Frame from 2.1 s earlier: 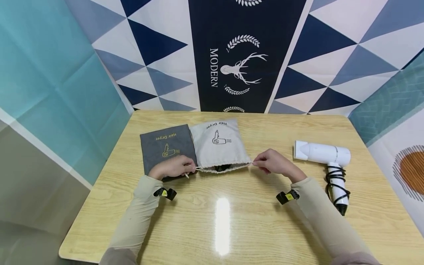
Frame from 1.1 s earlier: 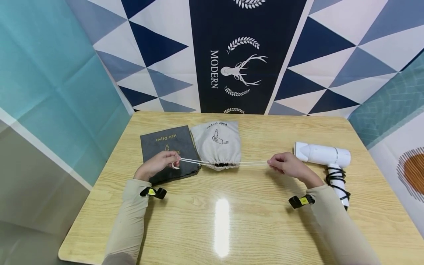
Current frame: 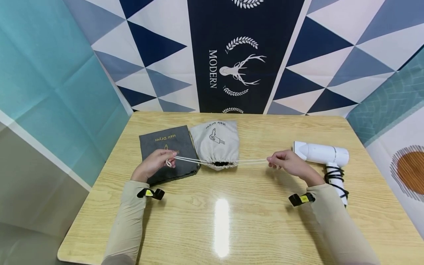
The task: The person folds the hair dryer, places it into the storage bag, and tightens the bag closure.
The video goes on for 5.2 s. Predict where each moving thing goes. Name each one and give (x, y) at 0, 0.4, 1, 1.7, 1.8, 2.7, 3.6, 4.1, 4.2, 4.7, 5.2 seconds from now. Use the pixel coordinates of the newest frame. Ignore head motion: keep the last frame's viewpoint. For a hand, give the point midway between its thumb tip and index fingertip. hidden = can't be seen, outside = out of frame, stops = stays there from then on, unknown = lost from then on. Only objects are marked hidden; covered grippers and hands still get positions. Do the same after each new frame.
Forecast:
beige drawstring storage bag: (216, 144) (216, 144) (215, 144) (217, 143) (217, 144) (219, 147) (223, 155) (230, 163) (229, 161) (238, 144) (244, 130)
left hand: (182, 157) (181, 154) (191, 141) (187, 143) (184, 144) (174, 145) (186, 149) (193, 145) (192, 140) (199, 120) (204, 123)
right hand: (276, 162) (275, 159) (269, 155) (274, 157) (278, 157) (287, 156) (288, 169) (269, 180) (266, 178) (267, 158) (281, 141)

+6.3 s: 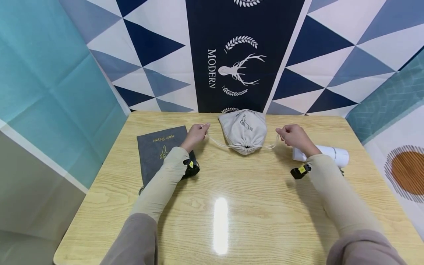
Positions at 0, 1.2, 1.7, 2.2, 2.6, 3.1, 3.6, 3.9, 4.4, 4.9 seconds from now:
left hand: (215, 130) (232, 143) (231, 144) (231, 145) (230, 145) (229, 141) (228, 139) (229, 137) (236, 131) (251, 128)
right hand: (287, 134) (276, 140) (275, 140) (274, 140) (272, 140) (273, 141) (271, 141) (270, 141) (275, 139) (288, 136)

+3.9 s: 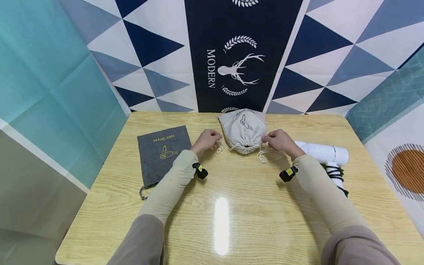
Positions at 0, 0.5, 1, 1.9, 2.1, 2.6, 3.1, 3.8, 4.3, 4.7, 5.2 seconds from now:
white hair dryer with black cord: (331, 160) (331, 160) (331, 160) (331, 160) (331, 160) (331, 160) (330, 161) (328, 162) (320, 162) (317, 162) (314, 160)
left hand: (228, 136) (236, 130) (250, 127) (290, 137) (295, 141) (302, 153) (308, 158) (301, 162) (296, 156) (292, 151) (287, 152)
right hand: (270, 140) (275, 138) (287, 135) (315, 135) (323, 136) (347, 141) (349, 149) (344, 148) (338, 149) (333, 152) (332, 149)

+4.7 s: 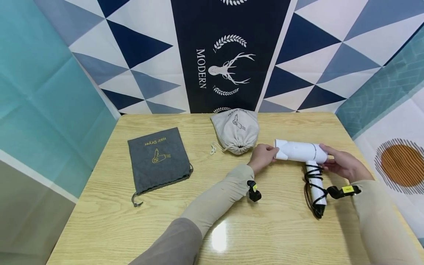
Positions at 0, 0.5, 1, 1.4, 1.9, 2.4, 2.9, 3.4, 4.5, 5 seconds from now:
white hair dryer with black cord: (309, 160) (306, 159) (298, 159) (289, 158) (278, 158) (261, 157) (249, 160) (245, 161) (233, 148) (221, 141)
left hand: (285, 150) (280, 150) (270, 150) (262, 146) (250, 144) (238, 137) (241, 141) (248, 153) (233, 138) (222, 130)

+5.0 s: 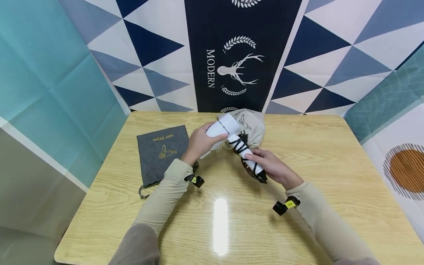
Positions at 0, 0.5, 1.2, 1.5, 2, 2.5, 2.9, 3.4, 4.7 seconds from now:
white hair dryer with black cord: (228, 137) (226, 138) (227, 138) (226, 139) (223, 142) (221, 145) (220, 145) (222, 147) (227, 147)
left hand: (229, 129) (227, 129) (228, 130) (226, 130) (224, 134) (223, 134) (225, 137) (227, 138) (227, 132)
right hand: (252, 155) (248, 163) (249, 166) (249, 164) (249, 166) (248, 169) (248, 170) (246, 163) (244, 151)

